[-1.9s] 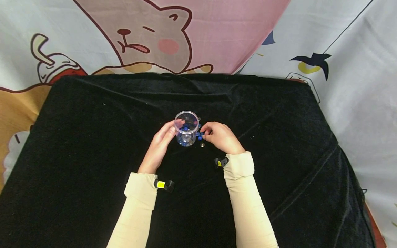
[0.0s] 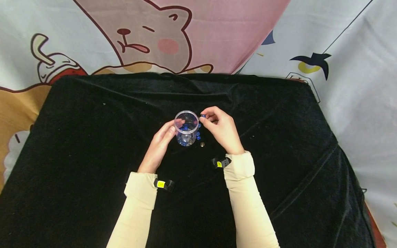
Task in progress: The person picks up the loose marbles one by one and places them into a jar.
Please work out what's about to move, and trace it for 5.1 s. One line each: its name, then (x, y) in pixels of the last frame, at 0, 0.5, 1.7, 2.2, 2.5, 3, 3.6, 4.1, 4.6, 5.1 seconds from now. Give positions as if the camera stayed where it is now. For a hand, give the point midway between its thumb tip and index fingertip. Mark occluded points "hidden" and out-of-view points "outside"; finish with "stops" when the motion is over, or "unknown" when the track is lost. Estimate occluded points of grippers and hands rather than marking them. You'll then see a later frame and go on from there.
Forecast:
blue glass marble: (203, 116) (200, 113) (194, 114) hidden hidden hidden hidden hidden hidden hidden
right hand: (206, 116) (202, 113) (196, 114) unknown

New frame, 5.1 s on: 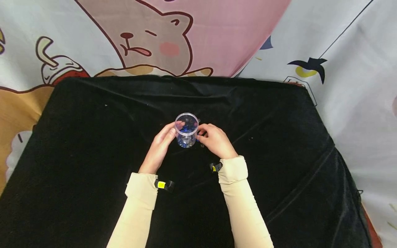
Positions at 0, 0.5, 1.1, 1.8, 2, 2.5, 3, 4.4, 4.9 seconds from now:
blue glass marble: (198, 135) (198, 135) (199, 135) (202, 131) (202, 127) (202, 119) (203, 114) hidden hidden
right hand: (201, 133) (201, 136) (202, 136) (205, 131) (205, 127) (206, 119) (205, 113) (195, 123) (195, 123)

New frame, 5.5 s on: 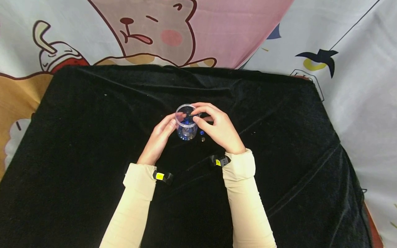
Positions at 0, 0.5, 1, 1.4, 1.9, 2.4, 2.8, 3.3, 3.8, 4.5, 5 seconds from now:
amber glass marble: (203, 139) (203, 139) (203, 139) (203, 139) (203, 139) (203, 139) (203, 139) (200, 138) (198, 137) (200, 130) (201, 124)
right hand: (196, 116) (197, 116) (196, 115) (199, 111) (205, 111) (204, 121) (206, 132) (204, 137) (202, 138) (204, 131) (205, 124)

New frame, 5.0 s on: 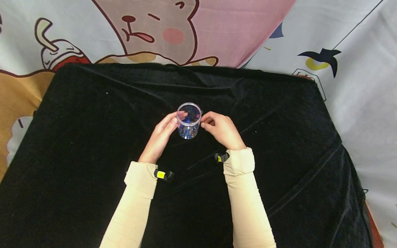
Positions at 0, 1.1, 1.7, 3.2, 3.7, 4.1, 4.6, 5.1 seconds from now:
amber glass marble: (202, 123) (201, 107) (198, 108) hidden hidden hidden hidden hidden
right hand: (206, 123) (205, 106) (201, 108) (201, 109) (204, 107) (207, 107) (208, 109) (209, 113)

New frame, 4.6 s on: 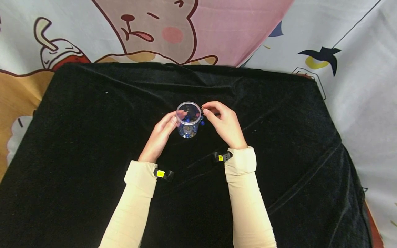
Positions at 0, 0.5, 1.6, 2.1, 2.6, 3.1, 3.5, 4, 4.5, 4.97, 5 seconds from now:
blue glass marble: (203, 123) (203, 123) (202, 124) (202, 124) (201, 118) (202, 117) (202, 116) (202, 115) (202, 114) (202, 110) (202, 110)
right hand: (208, 108) (208, 112) (205, 124) (205, 125) (204, 118) (204, 116) (205, 115) (204, 115) (204, 113) (204, 109) (204, 108)

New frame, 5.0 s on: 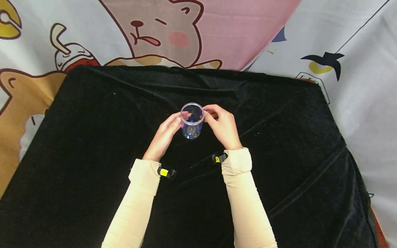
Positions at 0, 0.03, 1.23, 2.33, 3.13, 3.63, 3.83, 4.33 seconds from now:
blue glass marble: (205, 112) (206, 111) (205, 106) (198, 108) hidden hidden hidden hidden
right hand: (208, 110) (208, 110) (208, 104) (200, 107) (200, 107) (205, 105) (207, 105) (211, 106)

